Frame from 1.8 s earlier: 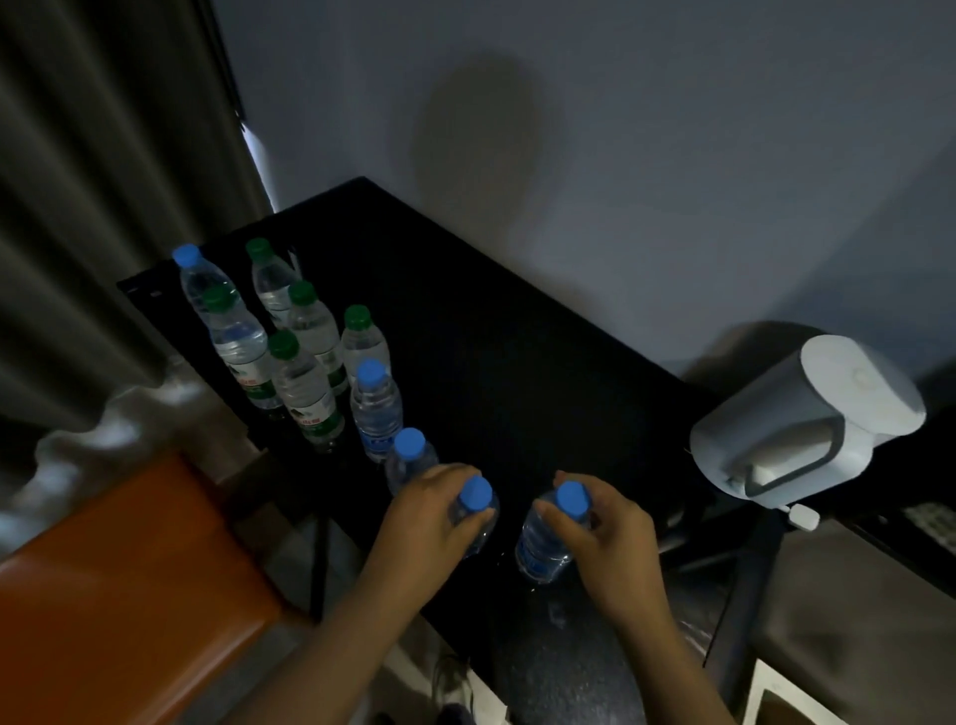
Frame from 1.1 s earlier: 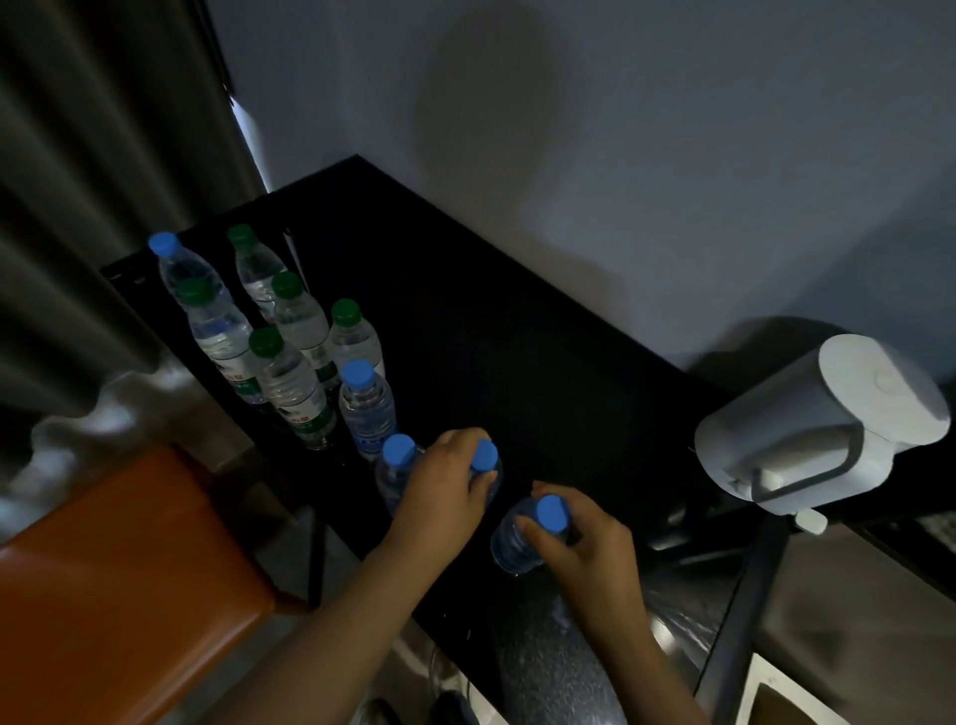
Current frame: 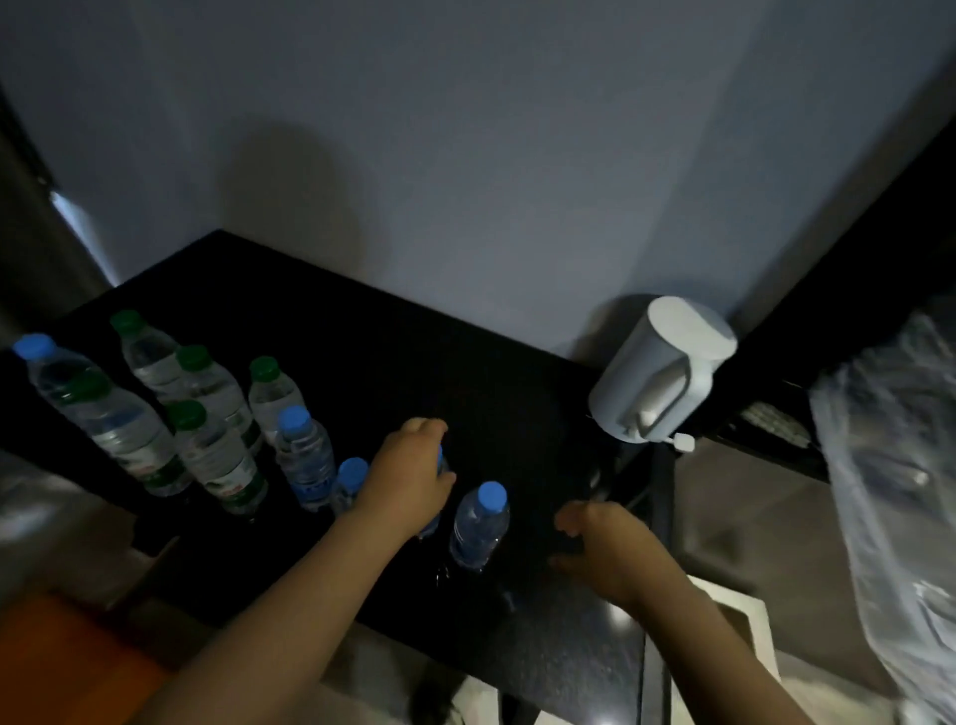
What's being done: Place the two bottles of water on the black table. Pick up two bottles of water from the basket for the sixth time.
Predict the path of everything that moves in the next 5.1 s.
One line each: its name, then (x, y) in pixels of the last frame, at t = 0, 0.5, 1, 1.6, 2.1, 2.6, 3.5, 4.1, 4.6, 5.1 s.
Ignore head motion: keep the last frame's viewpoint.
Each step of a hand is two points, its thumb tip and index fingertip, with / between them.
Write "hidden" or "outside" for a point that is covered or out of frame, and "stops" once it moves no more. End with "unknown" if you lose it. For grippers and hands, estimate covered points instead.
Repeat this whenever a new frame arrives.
blue-capped water bottle: (435, 486) (438, 523) hidden hidden hidden hidden hidden hidden hidden hidden
left hand: (455, 464)/(448, 417) (676, 694)/(697, 626) outside unknown
right hand: (549, 554)/(551, 520) outside/(777, 722) outside unknown

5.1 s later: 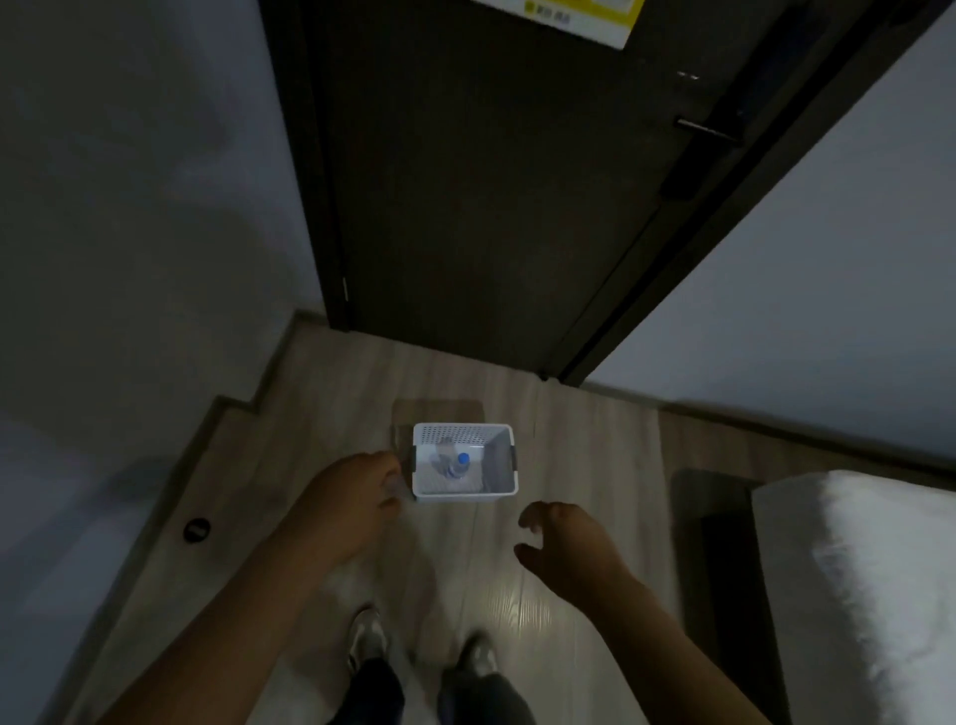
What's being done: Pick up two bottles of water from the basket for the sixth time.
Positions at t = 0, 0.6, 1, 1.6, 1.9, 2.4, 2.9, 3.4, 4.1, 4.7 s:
blue-capped water bottle: (457, 465) (457, 465) (457, 465) (457, 465) (455, 463) (458, 458) (464, 438) (445, 397) outside hidden
left hand: (401, 498)/(394, 475) (408, 436)/(394, 419) (410, 452)/(391, 438) (410, 487)/(398, 477) (406, 492)/(395, 482) (402, 478)/(392, 465) (381, 468)/(371, 453) (367, 453)/(341, 432) outside unknown
right hand: (512, 542)/(516, 517) (501, 425)/(501, 416) (479, 438)/(481, 427) (458, 462)/(460, 446) (457, 461)/(459, 451) (458, 459)/(463, 446) (467, 438)/(473, 417) (452, 392)/(448, 359) outside unknown

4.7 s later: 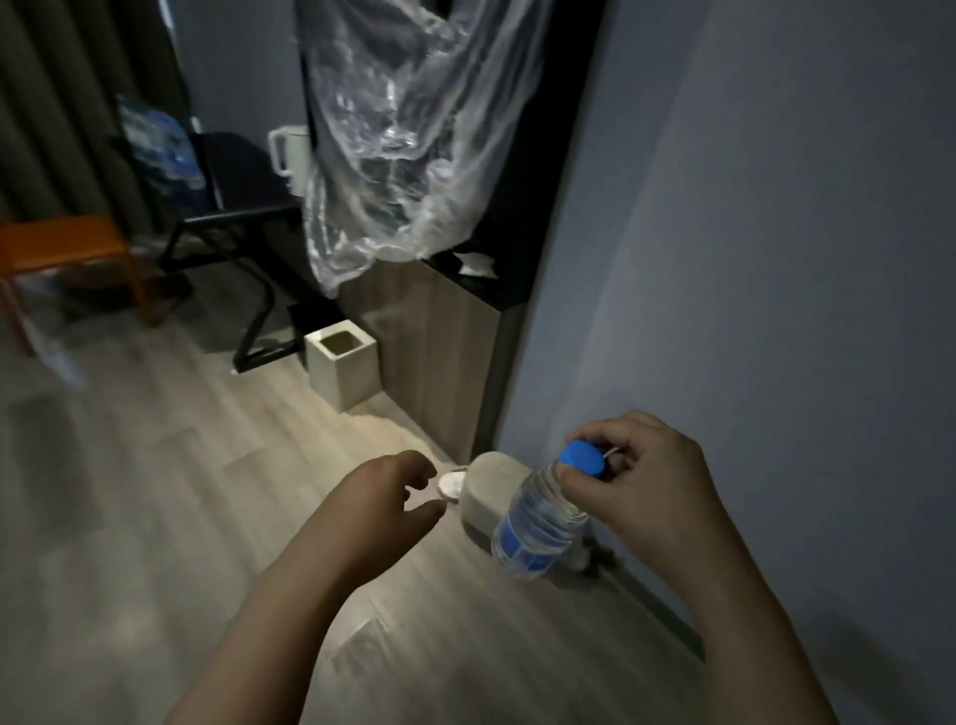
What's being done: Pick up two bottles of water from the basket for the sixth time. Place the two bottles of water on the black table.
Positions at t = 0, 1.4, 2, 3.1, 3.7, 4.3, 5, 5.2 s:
blue-capped water bottle: (542, 519) (146, 260) (62, 211) outside (14, 118) (47, 110) (84, 117) (108, 124)
left hand: (445, 495)/(440, 466) (82, 278)/(75, 273) (5, 224)/(2, 222) outside outside (18, 120)/(23, 120) (67, 122)/(75, 125) (86, 127)/(93, 129)
right hand: (557, 472)/(560, 447) (149, 245)/(142, 235) (60, 197)/(58, 193) outside (15, 113)/(15, 107) (52, 109)/(53, 103) (89, 116)/(91, 112) (112, 123)/(112, 120)

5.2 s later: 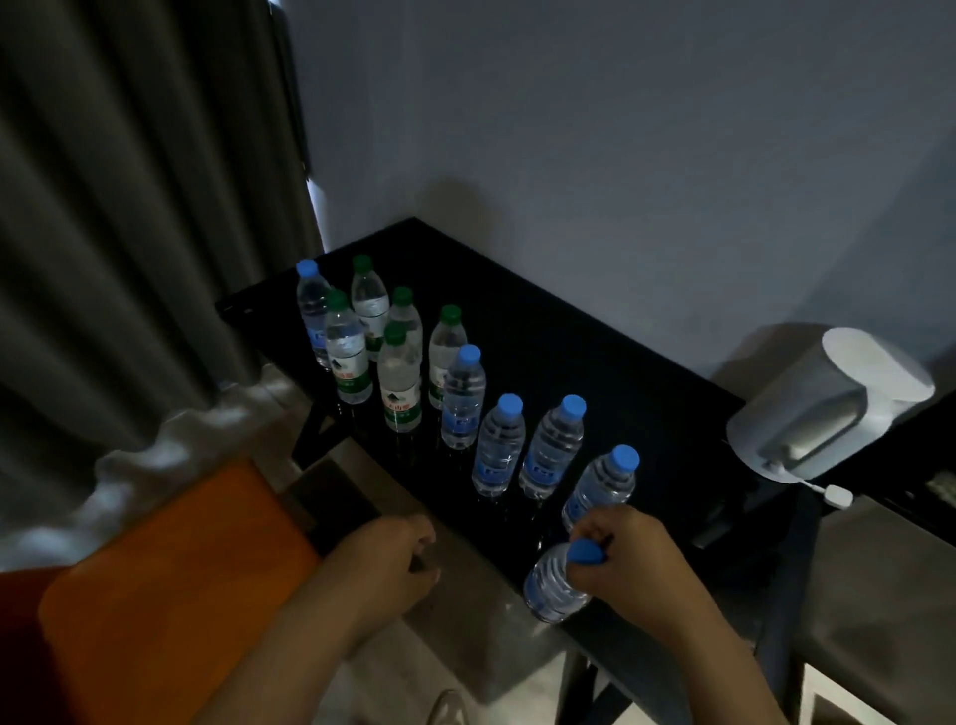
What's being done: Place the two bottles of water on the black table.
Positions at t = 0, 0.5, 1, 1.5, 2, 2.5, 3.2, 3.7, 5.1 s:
blue-capped water bottle: (560, 582) (571, 542) (545, 524) (539, 510) (517, 506) (517, 506) hidden hidden hidden
left hand: (441, 563)/(438, 532) (470, 517)/(472, 498) (449, 500)/(450, 482) (435, 482)/(440, 467) (383, 434)/(392, 416) (346, 399)/(353, 382) (346, 308)/(350, 297) (349, 252)/(352, 240) (365, 276)/(373, 263)
right hand: (575, 577)/(572, 561) (577, 541)/(581, 527) (549, 520)/(554, 498) (554, 498)/(560, 471) (477, 426)/(479, 412) (429, 369)/(427, 364) (415, 293)/(412, 284) (395, 280)/(398, 267) (393, 291)/(407, 290)

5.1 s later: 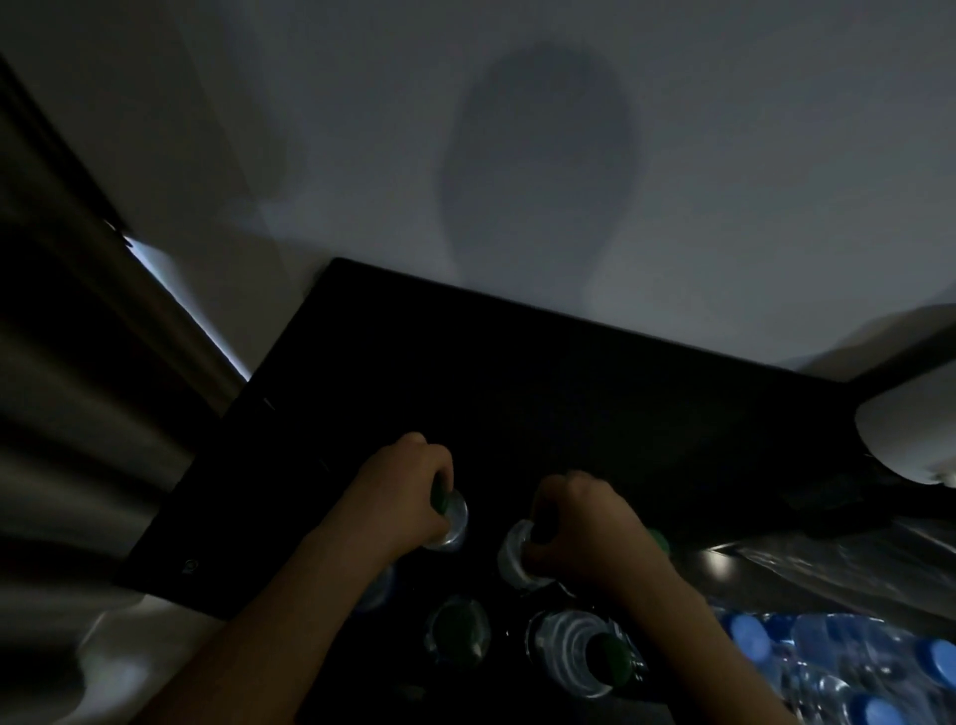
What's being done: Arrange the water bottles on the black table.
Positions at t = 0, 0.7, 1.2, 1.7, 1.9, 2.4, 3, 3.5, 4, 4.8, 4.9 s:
green-capped water bottle: (447, 519) (354, 371) (321, 295) (350, 254) (355, 245) (363, 238) stops
green-capped water bottle: (524, 552) (458, 395) (408, 307) (421, 276) (421, 272) (421, 277) (405, 241) stops
left hand: (448, 516)/(452, 489) (348, 333)/(336, 314) (314, 250)/(310, 237) (345, 214)/(345, 202) (350, 205)/(353, 193) (357, 196)/(357, 187) (353, 198)/(345, 193) (353, 199)/(348, 194) (351, 197)/(346, 194) (358, 209)/(363, 194) (365, 236)/(371, 219)
right hand: (527, 538)/(534, 512) (451, 360)/(464, 349) (400, 259)/(412, 257) (411, 228)/(422, 228) (411, 227)/(423, 225) (411, 228)/(420, 224) (396, 195)/(405, 192) (389, 194)/(399, 191) (398, 192)/(404, 188) (433, 281)/(444, 265) (439, 299)/(449, 281)

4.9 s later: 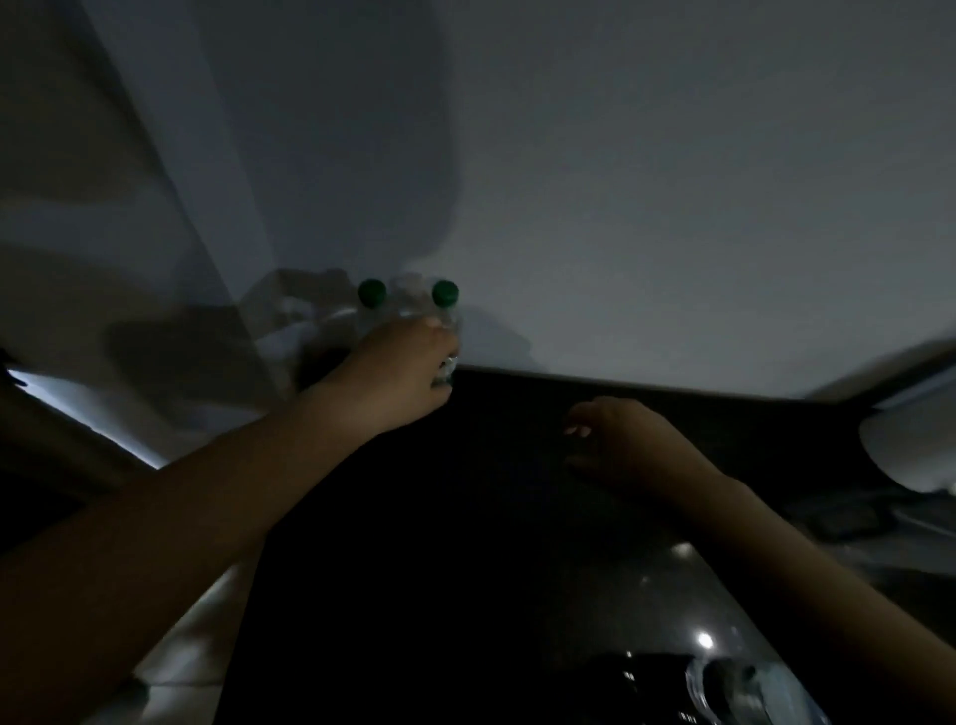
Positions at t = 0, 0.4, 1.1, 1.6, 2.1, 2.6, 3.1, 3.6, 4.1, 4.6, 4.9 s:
green-capped water bottle: hidden outside outside outside outside (641, 696) (507, 526) (440, 489) (422, 477) (421, 474) (427, 469)
green-capped water bottle: hidden outside outside outside outside outside (652, 525) (535, 389) (496, 351) (486, 351) (484, 351)
left hand: (451, 386)/(449, 360) (624, 588)/(635, 541) outside outside outside outside (556, 550)/(559, 520) (473, 472)/(456, 457) (450, 452)/(430, 434) (447, 446)/(428, 432) (451, 440)/(432, 425)
right hand: (566, 457)/(559, 423) (748, 625)/(734, 582) outside outside outside outside (707, 516)/(684, 469) (566, 361)/(546, 334) (516, 326)/(498, 302) (508, 323)/(485, 302) (509, 321)/(483, 304)

